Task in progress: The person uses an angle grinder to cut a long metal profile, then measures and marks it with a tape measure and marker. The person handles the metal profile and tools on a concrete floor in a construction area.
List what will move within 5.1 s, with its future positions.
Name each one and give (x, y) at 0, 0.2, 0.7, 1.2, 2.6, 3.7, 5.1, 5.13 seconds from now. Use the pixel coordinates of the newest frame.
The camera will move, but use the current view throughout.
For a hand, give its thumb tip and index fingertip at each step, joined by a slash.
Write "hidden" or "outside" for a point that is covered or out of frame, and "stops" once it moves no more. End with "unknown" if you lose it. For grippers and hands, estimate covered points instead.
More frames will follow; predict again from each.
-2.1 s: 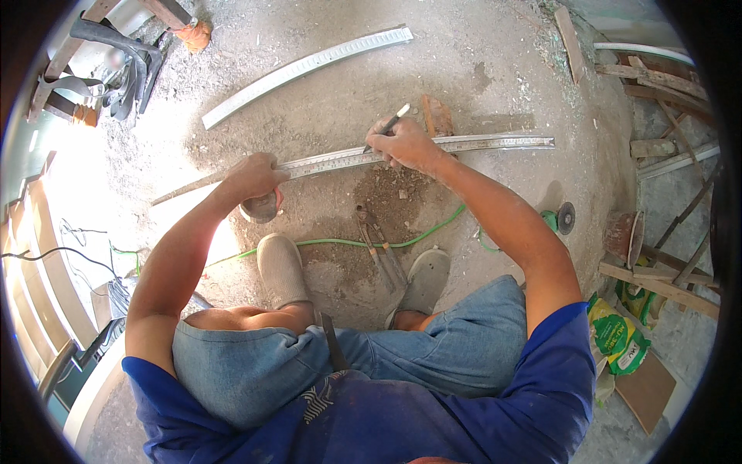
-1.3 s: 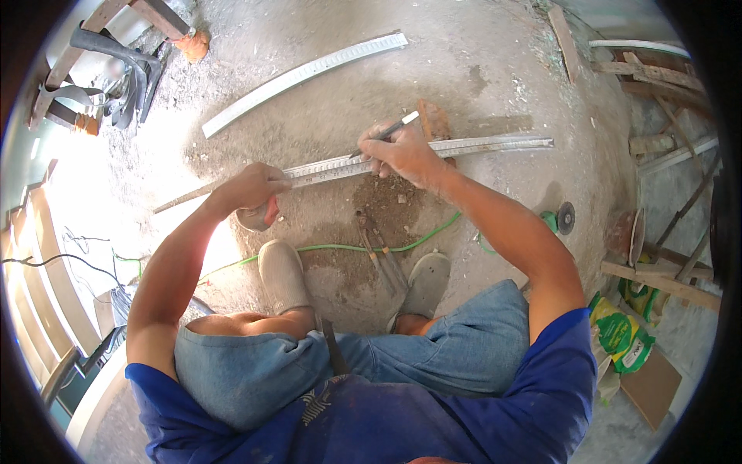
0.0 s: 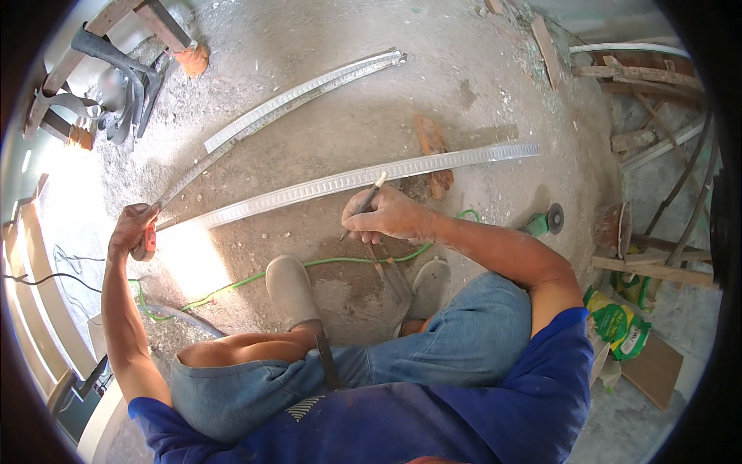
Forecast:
red tape measure: (145, 242) (145, 242) (151, 229) (156, 226) (154, 227) (232, 209) (256, 228) (256, 228)
black marker with white end: (366, 202) (362, 199) (367, 197) (370, 197) (366, 203) (396, 219) (389, 223) (389, 223)
left hand: (158, 205)/(151, 225) (159, 204)/(152, 223) (166, 193)/(159, 213) (167, 189)/(162, 209) (163, 189)/(159, 208) (265, 180)/(249, 195) (288, 199)/(271, 215) (288, 199)/(271, 215)
right hand: (349, 225)/(349, 228) (346, 220)/(347, 223) (351, 213)/(353, 218) (354, 210)/(356, 216) (351, 224)/(353, 229) (384, 250)/(385, 252) stops

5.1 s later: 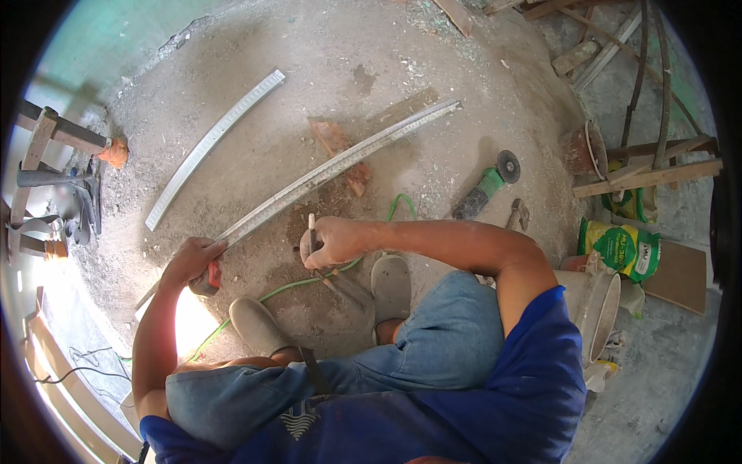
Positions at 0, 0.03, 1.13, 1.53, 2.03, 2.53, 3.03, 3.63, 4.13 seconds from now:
black marker with white end: (312, 235) (312, 235) (325, 211) (324, 211) (322, 213) (322, 220) stops
right hand: (312, 266)/(313, 265) (311, 266)/(313, 265) (318, 242)/(323, 242) (318, 241)/(324, 242) (318, 242)/(324, 243) (320, 250)/(324, 250) (321, 249)/(325, 248) (321, 249)/(324, 247) (320, 246)/(330, 245)

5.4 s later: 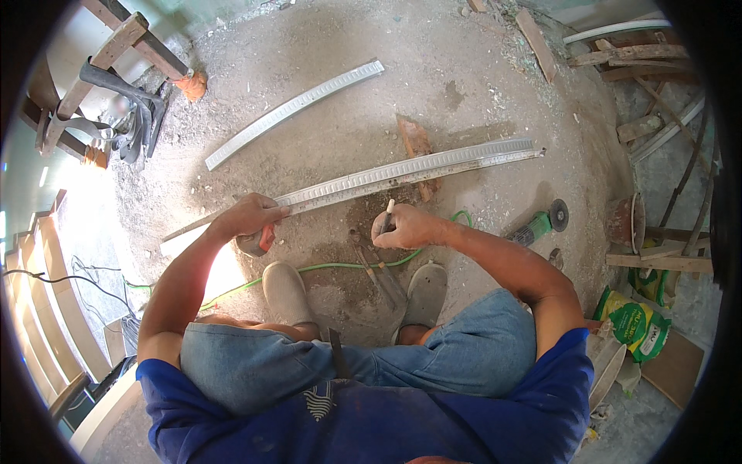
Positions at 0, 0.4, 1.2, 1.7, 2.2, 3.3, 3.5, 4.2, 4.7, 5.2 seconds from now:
red tape measure: (256, 241) (256, 241) (228, 229) (173, 241) (160, 251) (168, 236) (171, 234) stops
black marker with white end: (387, 217) (387, 216) (389, 217) (380, 217) (369, 216) (377, 215) stops
left hand: (288, 212)/(273, 225) (288, 211)/(272, 225) (253, 197)/(241, 214) (188, 204)/(181, 225) (172, 216)/(165, 236) (178, 204)/(171, 221) (180, 203)/(174, 219) stops
right hand: (379, 243)/(382, 244) (380, 243)/(382, 245) (381, 244)/(382, 243) (373, 244)/(375, 243) (362, 243)/(365, 244) (366, 241)/(371, 242) stops

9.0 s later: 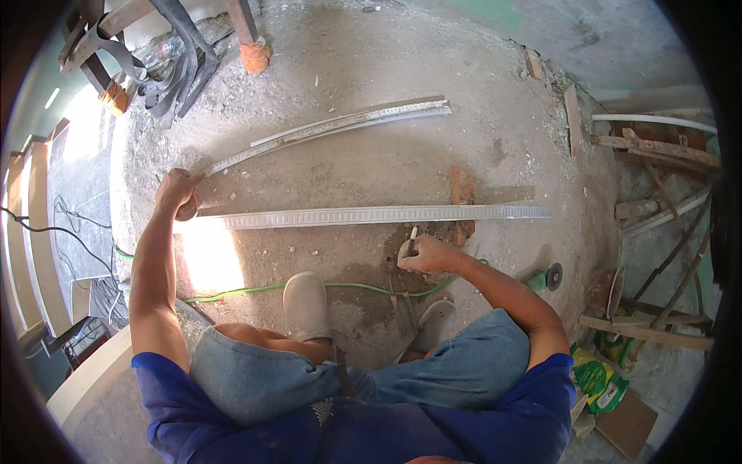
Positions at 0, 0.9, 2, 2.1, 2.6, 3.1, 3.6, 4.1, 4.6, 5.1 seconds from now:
red tape measure: (187, 208) (189, 207) (181, 206) (180, 205) (178, 206) (198, 216) (271, 232) (290, 233) (291, 238) (293, 239)
black marker with white end: (412, 241) (413, 242) (404, 245) (404, 244) (403, 243) (405, 243) (410, 249) (415, 250) (420, 254) (421, 249)
left hand: (202, 176)/(189, 188) (204, 174)/(191, 186) (196, 173)/(182, 185) (196, 172)/(182, 185) (195, 173)/(181, 188) (224, 187)/(212, 202) (307, 209)/(285, 221) (326, 210)/(303, 219) stops
right hand: (402, 264)/(406, 266) (401, 265)/(405, 267) (397, 264)/(402, 264) (397, 265)/(400, 264) (398, 265)/(403, 264) (400, 266)/(406, 265) (405, 272)/(409, 272) (409, 275)/(413, 273) (415, 275)/(419, 273) (415, 269)/(420, 269)

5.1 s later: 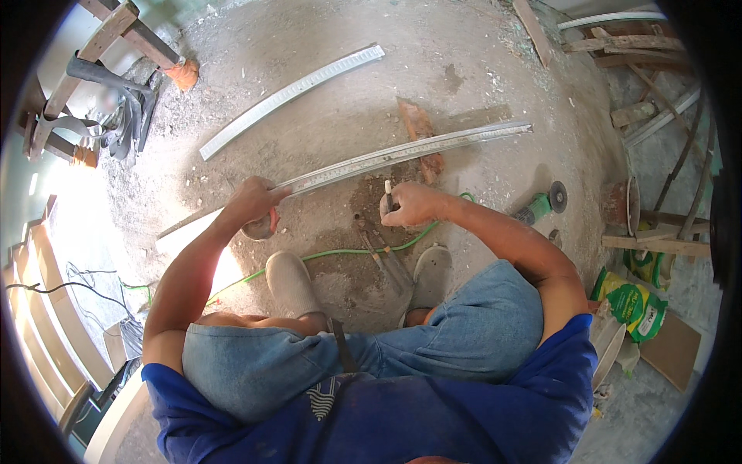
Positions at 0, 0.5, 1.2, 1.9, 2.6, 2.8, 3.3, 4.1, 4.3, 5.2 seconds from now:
red tape measure: (262, 224) (264, 226) (266, 232) (266, 236) (266, 232) (267, 232) (266, 233) (266, 232) (266, 232) (193, 225)
black marker with white end: (388, 197) (400, 148) (369, 159) (365, 158) (376, 144) (371, 146) (369, 149) (370, 148) (369, 148) (356, 183)
left hand: (288, 191)/(272, 204) (290, 193)/(273, 205) (290, 196)/(274, 213) (290, 199)/(275, 213) (292, 195)/(276, 211) (292, 194)/(274, 210) (291, 195)/(274, 211) (291, 195)/(275, 211) (291, 195)/(275, 212) (210, 186)/(201, 205)
right hand: (388, 220)/(394, 218) (380, 174)/(381, 179) (355, 169)/(359, 161) (350, 166)/(356, 166) (358, 155)/(361, 159) (353, 159)/(356, 164) (351, 161)/(355, 165) (352, 159)/(355, 165) (352, 159)/(354, 165) (336, 205)/(338, 209)

